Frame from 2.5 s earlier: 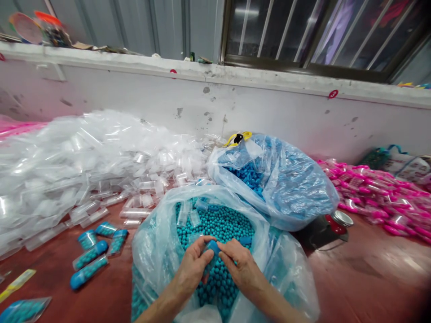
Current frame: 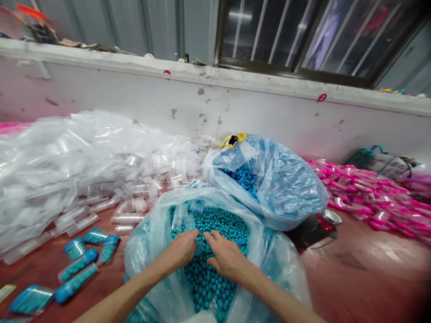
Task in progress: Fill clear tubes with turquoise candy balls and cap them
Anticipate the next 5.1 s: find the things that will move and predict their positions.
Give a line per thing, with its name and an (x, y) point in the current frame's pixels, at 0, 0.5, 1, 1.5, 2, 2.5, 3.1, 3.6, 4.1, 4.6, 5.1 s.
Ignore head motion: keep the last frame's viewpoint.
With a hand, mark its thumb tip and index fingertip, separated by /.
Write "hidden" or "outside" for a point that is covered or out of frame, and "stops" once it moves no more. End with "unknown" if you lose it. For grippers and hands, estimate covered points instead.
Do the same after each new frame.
clear plastic candy tube: (201, 240) (202, 237) (205, 238) (208, 240) (196, 249) (196, 256) (195, 260) stops
blue plastic cap: (241, 241) (241, 241) (233, 233) (226, 225) (232, 241) (211, 245) (209, 245) (219, 250) (214, 241) (202, 247) (214, 242)
left hand: (195, 244)/(200, 243) (208, 235)/(203, 231) (210, 237)/(209, 234) (215, 235)/(212, 235) (202, 243)/(201, 239) (201, 245)/(201, 248) (200, 250)/(202, 249) (198, 250)/(200, 246) (198, 250)/(200, 247) (200, 253)/(201, 249) (200, 254)/(201, 251)
right hand: (209, 261)/(202, 237) (207, 244)/(200, 246) (225, 217)/(222, 213) (221, 226)/(218, 226) (233, 245)/(232, 245) (222, 243)/(215, 242) (215, 249)/(215, 247) (230, 250)/(220, 248) (223, 244)/(225, 243) (208, 248)/(197, 241) (221, 248)/(211, 240)

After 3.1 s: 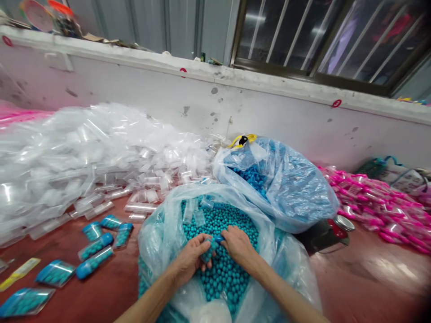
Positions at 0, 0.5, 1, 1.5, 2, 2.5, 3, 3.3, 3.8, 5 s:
clear plastic candy tube: (207, 250) (206, 250) (206, 251) (209, 252) (208, 252) (207, 254) (206, 253) (209, 251) (215, 255) (220, 257)
blue plastic cap: (219, 239) (229, 244) (223, 235) (214, 239) (226, 235) (218, 247) (223, 246) (214, 241) (220, 242) (220, 242)
left hand: (213, 241)/(213, 241) (210, 242)/(211, 238) (211, 242)/(211, 239) (212, 244)/(211, 241) (213, 246)/(212, 243) (212, 246)/(213, 244) (212, 243)/(211, 241) (214, 243)/(216, 242) (222, 245)/(223, 234) (228, 247)/(225, 233)
right hand: (223, 243)/(223, 242) (239, 245)/(229, 243) (232, 240)/(233, 239) (219, 241)/(208, 233) (232, 242)/(222, 233) (227, 253)/(216, 244) (232, 249)/(224, 248) (223, 246)/(217, 249) (227, 246)/(219, 247) (217, 286)/(222, 231)

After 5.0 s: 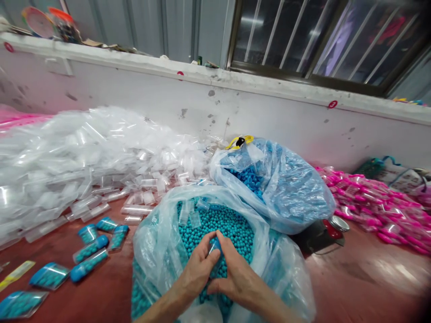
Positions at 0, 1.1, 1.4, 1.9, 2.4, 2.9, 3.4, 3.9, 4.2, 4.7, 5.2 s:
clear plastic candy tube: (214, 258) (85, 267) (114, 258) stops
clear plastic candy tube: (195, 219) (195, 219) (197, 223) (205, 225) (212, 226) (207, 231) (218, 229) (214, 237) (211, 242) (219, 241) (220, 250)
blue plastic cap: (215, 243) (146, 247) (126, 248) stops
blue plastic cap: hidden hidden hidden hidden (227, 221) (224, 228) (228, 223) (221, 228) (235, 226) (234, 227) (227, 240)
left hand: (221, 249)/(220, 234) (133, 233)/(135, 221) (198, 227)/(196, 221) (207, 228)/(209, 227) (219, 227)/(220, 227) (213, 235)/(210, 235) (225, 228)/(225, 231) (219, 231)/(218, 234) (221, 237)/(217, 240) (224, 235)/(223, 234) (227, 249)/(227, 232)
right hand: (210, 288)/(217, 233) (194, 223)/(196, 209) (204, 225)/(200, 223) (219, 214)/(214, 209) (238, 226)/(235, 225) (227, 223)/(223, 219) (229, 225)/(226, 225) (227, 233)/(220, 224) (237, 234)/(231, 231) (235, 230)/(231, 227) (230, 236)/(225, 238)

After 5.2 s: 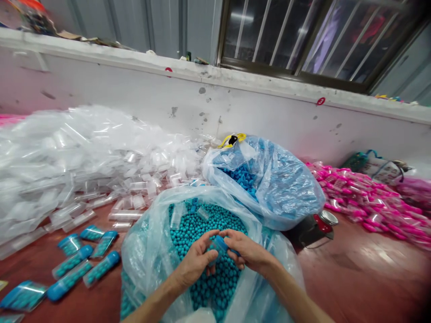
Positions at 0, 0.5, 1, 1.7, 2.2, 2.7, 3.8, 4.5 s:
clear plastic candy tube: (213, 254) (209, 256) (204, 259) (207, 258) (210, 263) hidden (95, 289) (95, 289)
clear plastic candy tube: (203, 213) (203, 213) (203, 213) (203, 213) (203, 213) (203, 213) (205, 239) hidden
clear plastic candy tube: (176, 216) (176, 216) (176, 216) (176, 216) (176, 216) (176, 216) (184, 233) (184, 233)
blue plastic cap: (220, 242) (214, 242) (208, 248) (207, 245) (209, 246) hidden hidden (88, 279)
left hand: (220, 252)/(220, 234) (216, 243)/(215, 234) (213, 247)/(211, 240) (212, 251)/(211, 234) (213, 248)/(214, 244) unknown
right hand: (222, 238)/(218, 240) (219, 239)/(219, 241) (217, 254)/(214, 256) (201, 291)/(208, 236) (196, 277)/(206, 239) (207, 233)/(205, 222) (205, 211)/(203, 214) (228, 230)/(221, 227)

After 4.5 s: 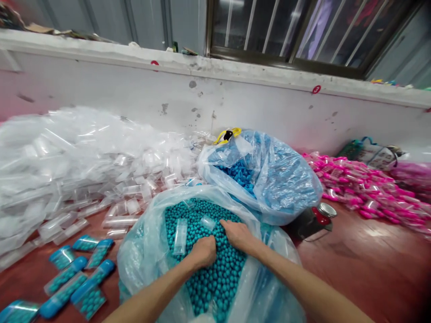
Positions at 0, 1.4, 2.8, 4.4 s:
clear plastic candy tube: hidden (202, 257) (199, 273) hidden
blue plastic cap: hidden (219, 245) (203, 262) hidden
left hand: (216, 251)/(218, 249) (208, 244)/(206, 251) (209, 260)/(208, 250) (136, 260)/(138, 243)
right hand: (227, 230)/(220, 226) (224, 242)/(216, 241) (214, 263)/(210, 263) (206, 227)/(203, 221)

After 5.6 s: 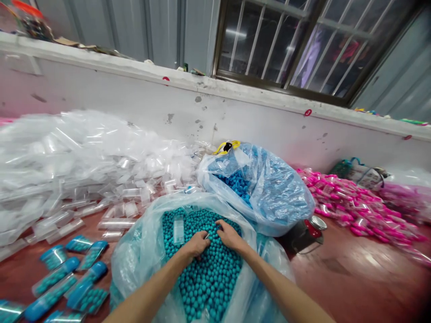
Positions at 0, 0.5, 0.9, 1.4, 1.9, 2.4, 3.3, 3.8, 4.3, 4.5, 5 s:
clear plastic candy tube: (205, 240) (202, 244) (197, 252) (197, 262) (188, 270) (190, 267) (196, 271) (196, 272) (189, 271) (189, 272) (195, 269)
blue plastic cap: hidden hidden hidden hidden hidden (204, 247) (201, 257) (200, 258) (195, 254) (193, 255) (196, 252)
blue plastic cap: hidden hidden hidden hidden hidden hidden hidden (221, 249) (213, 261) (212, 253) (237, 238)
left hand: (212, 243)/(211, 243) (210, 239)/(209, 240) (206, 240)/(202, 248) (203, 250)/(204, 253) (194, 258)/(197, 257) (198, 256)/(198, 253) (204, 257)/(204, 249) (205, 259)/(204, 250) (194, 255)/(198, 250) (195, 256)/(198, 248) (201, 259)/(200, 243)
right hand: (219, 230)/(213, 225) (223, 239)/(217, 235) (221, 244)/(213, 230) (220, 242)/(212, 237) (220, 241)/(216, 243) (210, 250)/(200, 243) (210, 262)/(200, 259) (210, 262)/(209, 248) (220, 275)/(211, 251) (211, 255)/(207, 247) (191, 305)/(198, 246)

